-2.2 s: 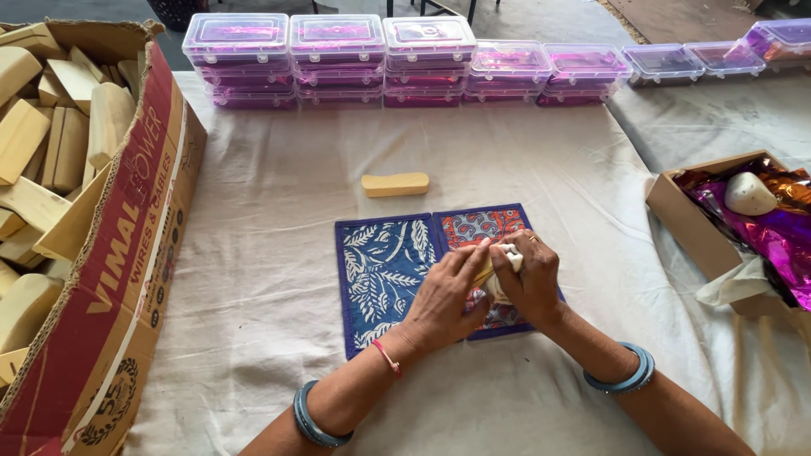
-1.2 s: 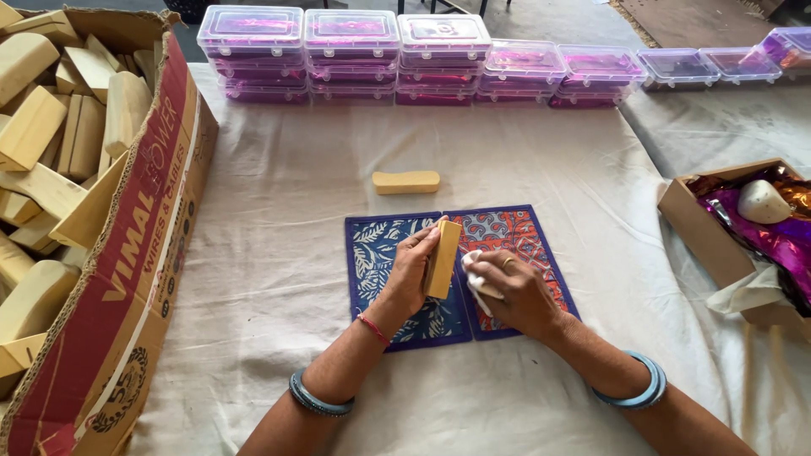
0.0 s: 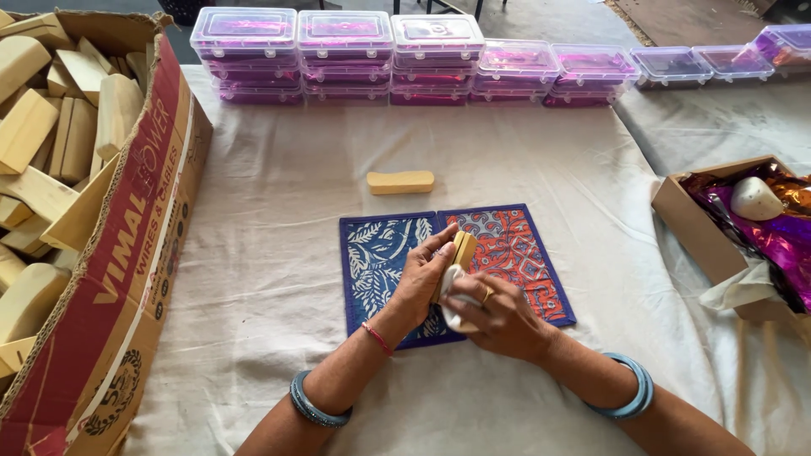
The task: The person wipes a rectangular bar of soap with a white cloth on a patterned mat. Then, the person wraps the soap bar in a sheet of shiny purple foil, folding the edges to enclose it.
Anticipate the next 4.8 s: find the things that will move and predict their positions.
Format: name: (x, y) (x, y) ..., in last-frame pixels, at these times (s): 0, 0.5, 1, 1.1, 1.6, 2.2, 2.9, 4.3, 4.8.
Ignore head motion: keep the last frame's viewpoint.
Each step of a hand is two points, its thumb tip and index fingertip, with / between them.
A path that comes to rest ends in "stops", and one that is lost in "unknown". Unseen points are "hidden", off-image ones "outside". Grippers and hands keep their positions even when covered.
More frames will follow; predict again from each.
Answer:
grooved rectangular tan soap bar: (457, 261) (460, 259) (460, 263) (461, 264) (458, 277) (441, 255) (444, 285) (437, 271) (446, 285)
white wiping cloth: (455, 299) (453, 306) (458, 303) (454, 309) (486, 272) (454, 307) (471, 266) (457, 291) (474, 265)
left hand: (453, 246)/(460, 228) (454, 247)/(456, 224) (444, 234)/(469, 230) (445, 236)/(468, 229) (464, 250)/(474, 233) (450, 238)/(450, 221) (454, 243)/(470, 238) (425, 234)/(432, 217) (450, 240)/(462, 230)
right hand: (461, 322)/(447, 298) (457, 323)/(442, 301) (458, 317)/(445, 301) (454, 324)/(438, 305) (474, 261)/(478, 235) (450, 311)/(448, 278) (458, 287)/(459, 267) (450, 296)/(449, 268) (460, 271)/(470, 244)

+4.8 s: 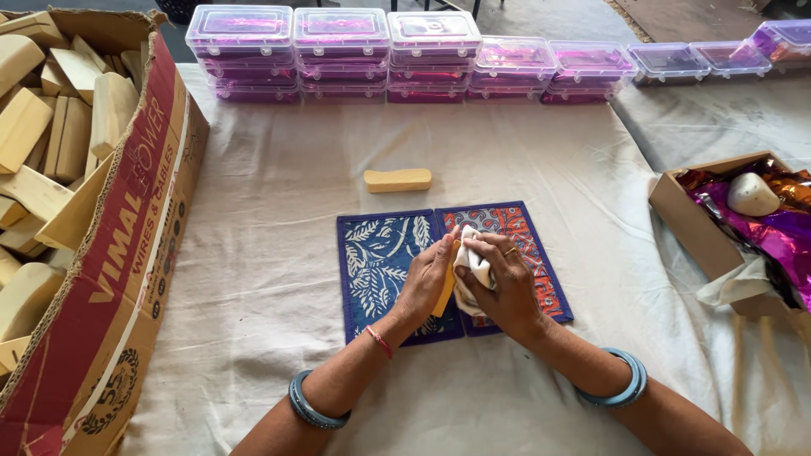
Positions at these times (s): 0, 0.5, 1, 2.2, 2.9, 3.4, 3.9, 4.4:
grooved rectangular tan soap bar: (445, 284) (436, 258) (441, 283) (437, 264) (443, 277) (426, 258) (456, 254) (410, 211)
white wiping cloth: (473, 263) (439, 297) (469, 266) (441, 316) (472, 274) (445, 301) (496, 264) (462, 284)
left hand: (448, 239)/(461, 229) (426, 231)/(444, 224) (447, 238)/(464, 259) (424, 231)/(449, 237) (446, 234)/(457, 242) (416, 223)/(422, 217) (456, 254)/(449, 244) (405, 225)/(392, 203)
right hand: (458, 270)/(469, 242) (448, 314)/(433, 286) (459, 278)/(458, 249) (449, 333)/(432, 314) (466, 265)/(468, 243) (434, 312)/(441, 290) (491, 257)/(494, 241) (455, 291)/(456, 276)

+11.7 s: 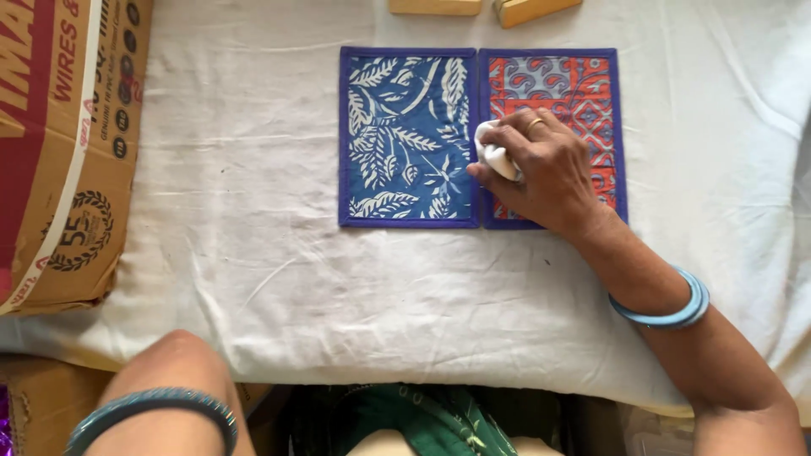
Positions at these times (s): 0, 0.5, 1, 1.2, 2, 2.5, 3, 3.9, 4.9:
white wiping cloth: (497, 151) (578, 122) (535, 115) (532, 107) (536, 104) (536, 124) (526, 116) (683, 93) (704, 84)
purple and silver foil sheet: hidden hidden hidden hidden outside outside outside (444, 128) (485, 119)
right hand: (474, 160)/(489, 138) (570, 95)/(574, 84) (502, 122)/(537, 87) (523, 117)/(537, 84) (533, 120)/(547, 102) (515, 128)/(534, 102) (508, 120)/(526, 94) (648, 107)/(719, 56) (549, 83)/(540, 81)

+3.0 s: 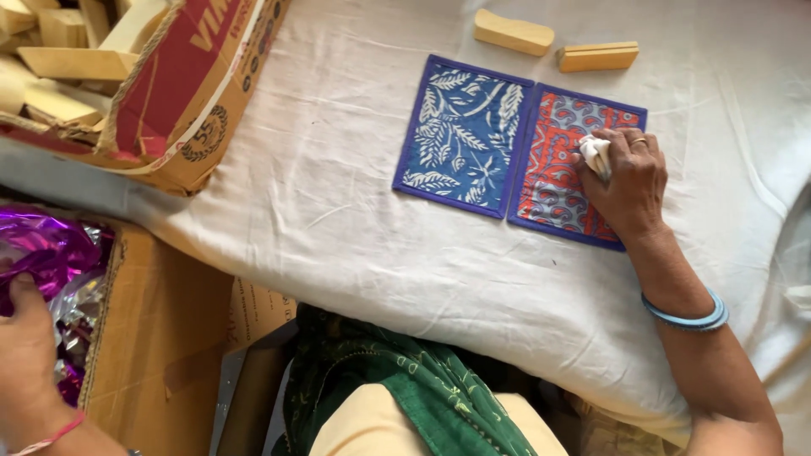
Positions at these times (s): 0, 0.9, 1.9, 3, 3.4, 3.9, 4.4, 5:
white wiping cloth: (594, 155) (736, 169) (751, 169) stops
purple and silver foil sheet: (44, 253) (524, 146) (557, 150) (550, 179) (553, 177) (523, 161) (529, 159) (539, 161)
left hand: (33, 301)/(22, 303) (508, 163)/(514, 152) (524, 119)/(521, 95) (534, 136)/(535, 123) (588, 196)/(570, 103) (523, 145)/(540, 126) (529, 154)/(541, 132) (533, 161)/(547, 141)
right hand: (575, 156)/(597, 138) (701, 176)/(772, 145) (618, 135)/(610, 132) (592, 140)/(605, 134) (617, 146)/(579, 123) (610, 130)/(577, 120) (596, 146)/(587, 108) (605, 150)/(575, 116)

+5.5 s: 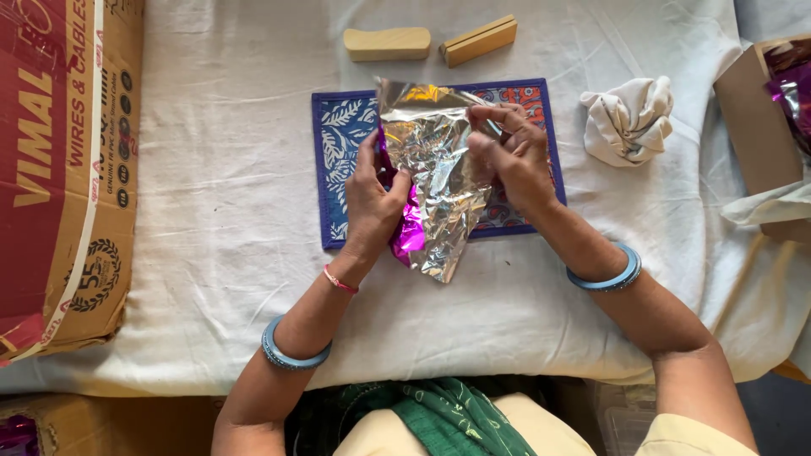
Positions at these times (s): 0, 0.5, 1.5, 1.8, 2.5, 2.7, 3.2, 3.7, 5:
curved pale tan soap bar: (387, 44) (387, 44) (387, 44) (387, 44) (387, 44) (387, 44) (383, 43) (381, 152) (420, 125)
left hand: (403, 168)/(386, 130) (429, 177)/(417, 141) (464, 191)/(451, 120) (442, 193)/(440, 125) (467, 186)/(448, 125) (466, 185)/(450, 123) (463, 185)/(445, 127) (453, 181)/(442, 123) (390, 147)/(379, 108)
right hand: (479, 132)/(473, 116) (453, 159)/(458, 115) (472, 142)/(467, 119) (418, 202)/(413, 154) (477, 124)/(480, 102) (477, 68)/(478, 40) (401, 62)/(388, 20) (401, 174)/(388, 134) (441, 143)/(426, 110)

